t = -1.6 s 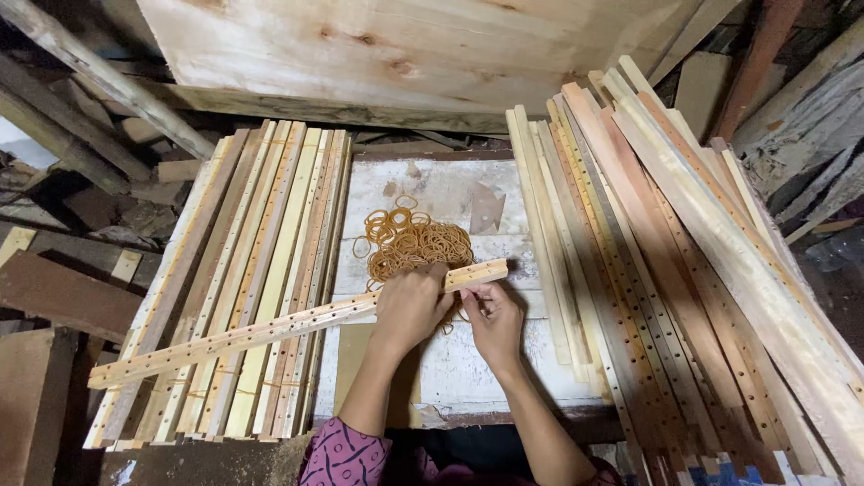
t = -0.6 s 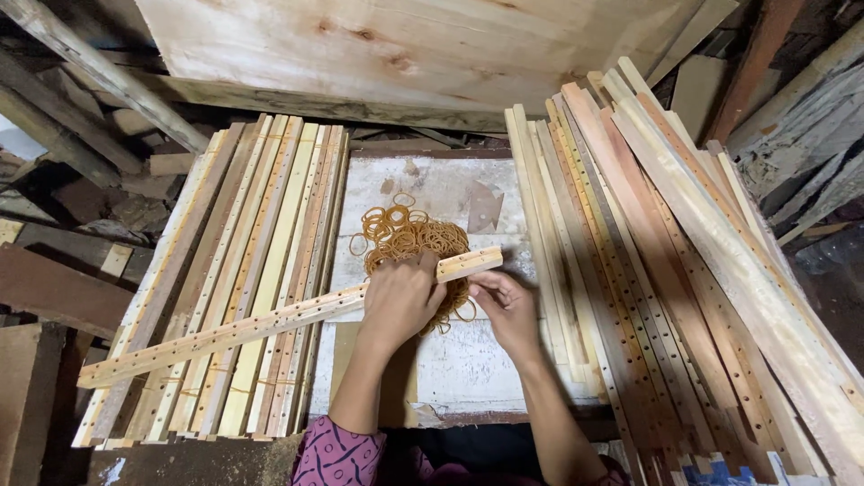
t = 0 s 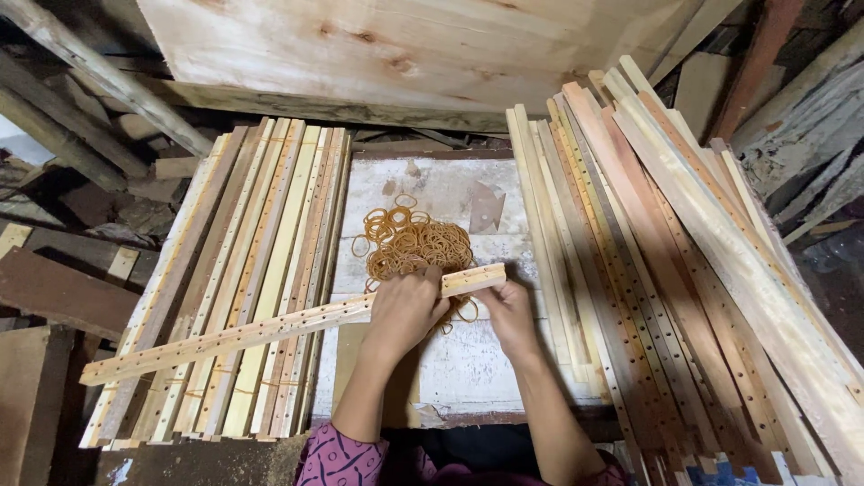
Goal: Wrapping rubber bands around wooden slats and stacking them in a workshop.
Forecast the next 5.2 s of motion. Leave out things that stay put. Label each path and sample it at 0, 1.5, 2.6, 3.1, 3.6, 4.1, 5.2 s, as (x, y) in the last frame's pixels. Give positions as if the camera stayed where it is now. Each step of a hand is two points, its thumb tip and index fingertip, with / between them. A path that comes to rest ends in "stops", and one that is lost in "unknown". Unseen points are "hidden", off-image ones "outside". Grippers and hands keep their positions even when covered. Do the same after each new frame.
tan drilled wooden slat pair: (294, 324) (302, 331) (300, 340) (290, 346) (310, 241) (420, 230) (292, 324)
orange rubber band: (468, 281) (483, 298) (476, 312) (477, 337) (478, 366) (480, 398) (130, 355)
left hand: (444, 303)/(432, 287) (468, 308)/(467, 281) (465, 331)/(461, 307) (459, 344)/(457, 322) (428, 328)/(409, 297) (464, 325)/(454, 299) (232, 358)/(256, 321)
right hand: (473, 285)/(466, 286) (550, 312)/(513, 291) (497, 314)/(493, 310) (474, 345)/(469, 317) (493, 366)/(484, 354) (471, 378)/(458, 375) (492, 290)/(500, 265)

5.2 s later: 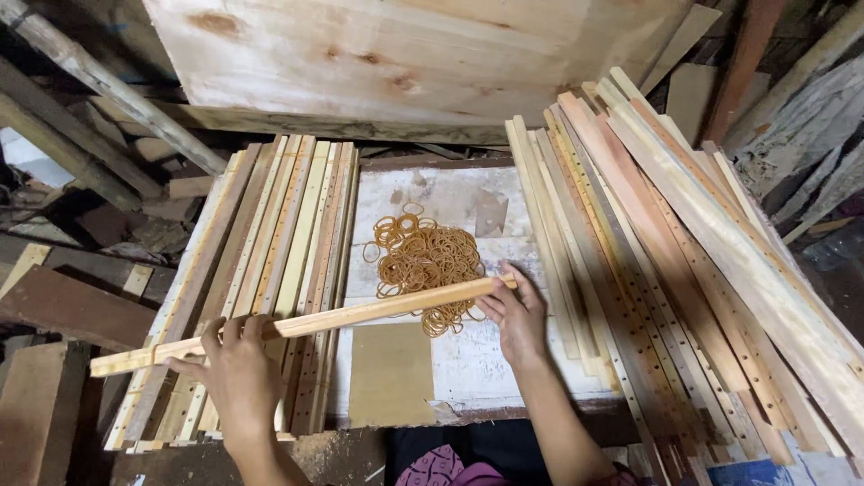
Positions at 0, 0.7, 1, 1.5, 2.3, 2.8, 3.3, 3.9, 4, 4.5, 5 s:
tan drilled wooden slat pair: (305, 324) (303, 331) (304, 328) (309, 332) (305, 331) (334, 328) (322, 328) (323, 341) (327, 342) (329, 355) (278, 263)
orange rubber band: (153, 355) (164, 352) (166, 342) (171, 348) (175, 346) (190, 343) (171, 353) (175, 346) (175, 347) (185, 343) hidden
orange rubber band: hidden hidden hidden (459, 242) (522, 297) (502, 307) (503, 296) (498, 332) (499, 333) hidden hidden
left hand: (247, 360)/(269, 323) (297, 341)/(292, 295) (367, 320)/(381, 283) (441, 274)/(438, 251) (473, 326)/(470, 296) (491, 324)/(488, 303) (483, 307)/(479, 291) (479, 342)/(482, 318) (476, 349)/(482, 319) (477, 376)/(483, 362) (378, 352)/(309, 321)
right hand: (497, 284)/(503, 261) (450, 244)/(443, 237) (454, 245)/(441, 245) (466, 246)/(464, 233) (532, 292)/(536, 288) (490, 312)/(491, 295) (553, 353)/(550, 361) (512, 333)/(518, 322) (511, 356)/(510, 321) (500, 376)/(500, 370) (400, 369)/(383, 377)

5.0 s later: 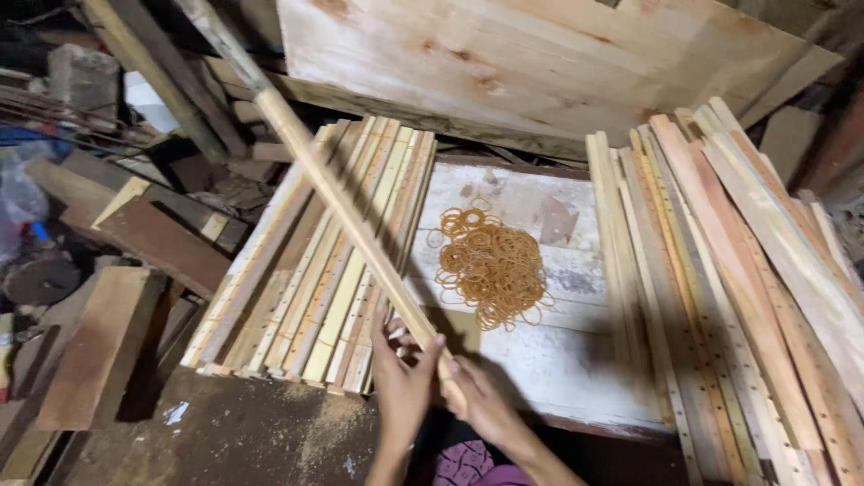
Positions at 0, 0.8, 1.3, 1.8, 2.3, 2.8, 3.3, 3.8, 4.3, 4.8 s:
tan drilled wooden slat pair: (359, 240) (293, 239) (303, 231) stops
pale drilled wooden slat pair: (616, 259) (616, 259) (616, 259) (616, 259) (616, 259) (617, 267) (603, 271) (604, 273) (584, 287) (522, 296)
left hand: (438, 342)/(381, 299) (263, 286)/(264, 265) (272, 299)/(278, 277) (331, 274)/(332, 265) (626, 379)/(628, 346) (624, 387)/(614, 332) (610, 371)/(595, 348) (614, 368)/(611, 368) (581, 382)/(580, 372) (386, 403)/(405, 368)
right hand: (454, 364)/(434, 368) (228, 354)/(268, 363) (240, 376)/(246, 359) (437, 360)/(435, 342) (622, 410)/(628, 390) (637, 393)/(651, 360) (620, 383)/(631, 362) (602, 390)/(616, 367) (602, 361)/(583, 332) (551, 269)/(556, 242)

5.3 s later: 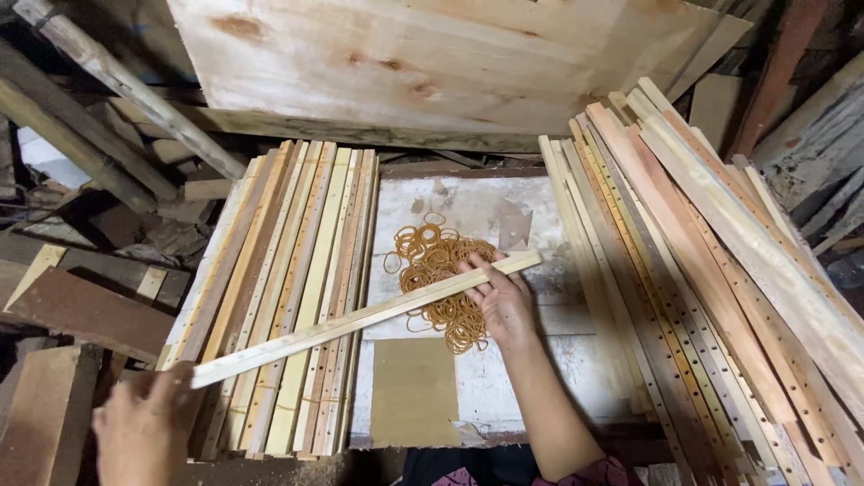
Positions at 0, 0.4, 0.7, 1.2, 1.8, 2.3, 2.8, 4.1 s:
pale drilled wooden slat pair: (344, 324) (323, 332) (310, 340) (316, 344) (313, 357) (311, 359) (316, 360) (315, 353)
pile of orange rubber bands: (445, 277) (445, 277) (445, 277) (445, 277) (451, 281) (452, 286) (458, 287) (474, 285)
left hand: (167, 414)/(190, 373) (152, 411)/(159, 373) (420, 322)/(418, 284) (461, 338)/(449, 328) (460, 367)/(453, 344) (459, 373)/(453, 349) (456, 368)/(450, 336) (450, 352)/(455, 323)
right hand: (488, 270)/(498, 254) (491, 280)/(503, 254) (495, 299)/(509, 274) (518, 267)/(519, 253) (497, 299)/(492, 287) (461, 272)/(452, 274) (431, 278)/(427, 276) (479, 281)/(474, 293)

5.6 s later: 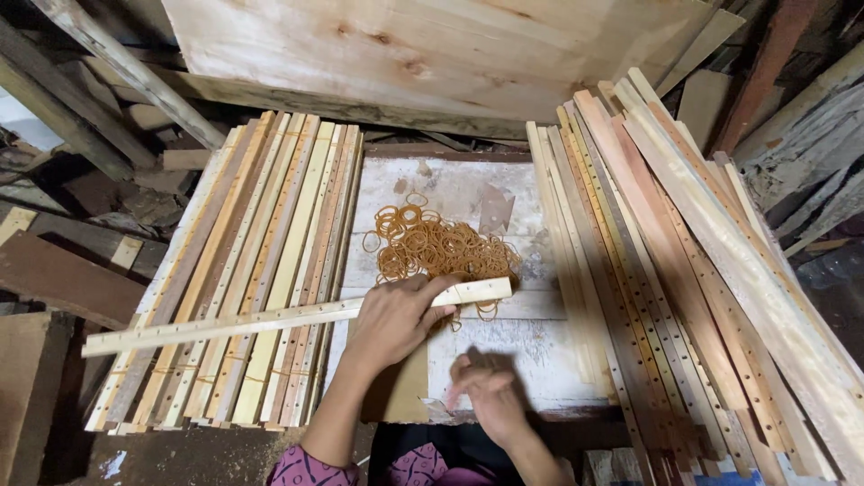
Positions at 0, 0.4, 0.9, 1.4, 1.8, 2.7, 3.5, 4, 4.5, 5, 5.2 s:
pale drilled wooden slat pair: (297, 316) (297, 332) (315, 316) (315, 317) (317, 315) (484, 309) (301, 321) (287, 319) stops
orange rubber band: hidden hidden (482, 338) (481, 340) (478, 351) (380, 447) (134, 335) (127, 328) stops
left hand: (458, 305)/(456, 273) (458, 321)/(466, 300) (451, 349)/(454, 335) (446, 349)/(448, 313) (458, 355)/(439, 347) (444, 378)/(429, 358) (353, 321)/(356, 284) (440, 321)/(441, 300) (490, 275)/(489, 250) (456, 279)/(463, 265) (438, 297)/(442, 275)
right hand: (471, 363)/(456, 401) (536, 319)/(506, 294) (482, 349)/(493, 320) (473, 356)/(471, 319) (471, 363)/(469, 343) (475, 311)/(473, 282) (487, 296)/(500, 281) (483, 252)/(479, 238) (494, 264)/(488, 254) (514, 262)/(515, 251) (506, 264)/(510, 250)

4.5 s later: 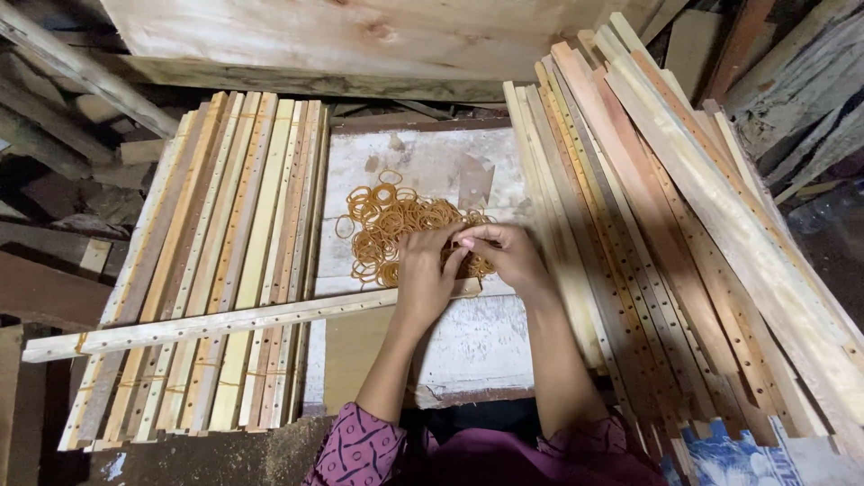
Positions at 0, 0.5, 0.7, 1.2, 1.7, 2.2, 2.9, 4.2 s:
pale drilled wooden slat pair: (254, 319) (254, 319) (254, 319) (254, 319) (254, 319) (264, 324) (282, 309) (280, 323)
orange rubber band: (80, 344) (80, 344) (80, 344) (80, 344) (80, 344) (88, 352) (101, 346) (93, 341)
orange rubber band: hidden hidden hidden hidden (473, 243) (478, 278) hidden (463, 307)
left hand: (464, 253)/(461, 227) (430, 260)/(436, 244) (415, 280)/(416, 257) (419, 275)/(422, 252) (419, 277)/(420, 250) (426, 319)/(419, 292) (443, 280)/(446, 254) (444, 326)/(438, 305)
right hand: (465, 242)/(459, 232) (489, 237)/(489, 225) (481, 239)/(484, 224) (459, 244)/(453, 234) (481, 242)/(478, 229) (474, 280)/(483, 260) (432, 346)/(434, 354) (469, 324)/(453, 294)

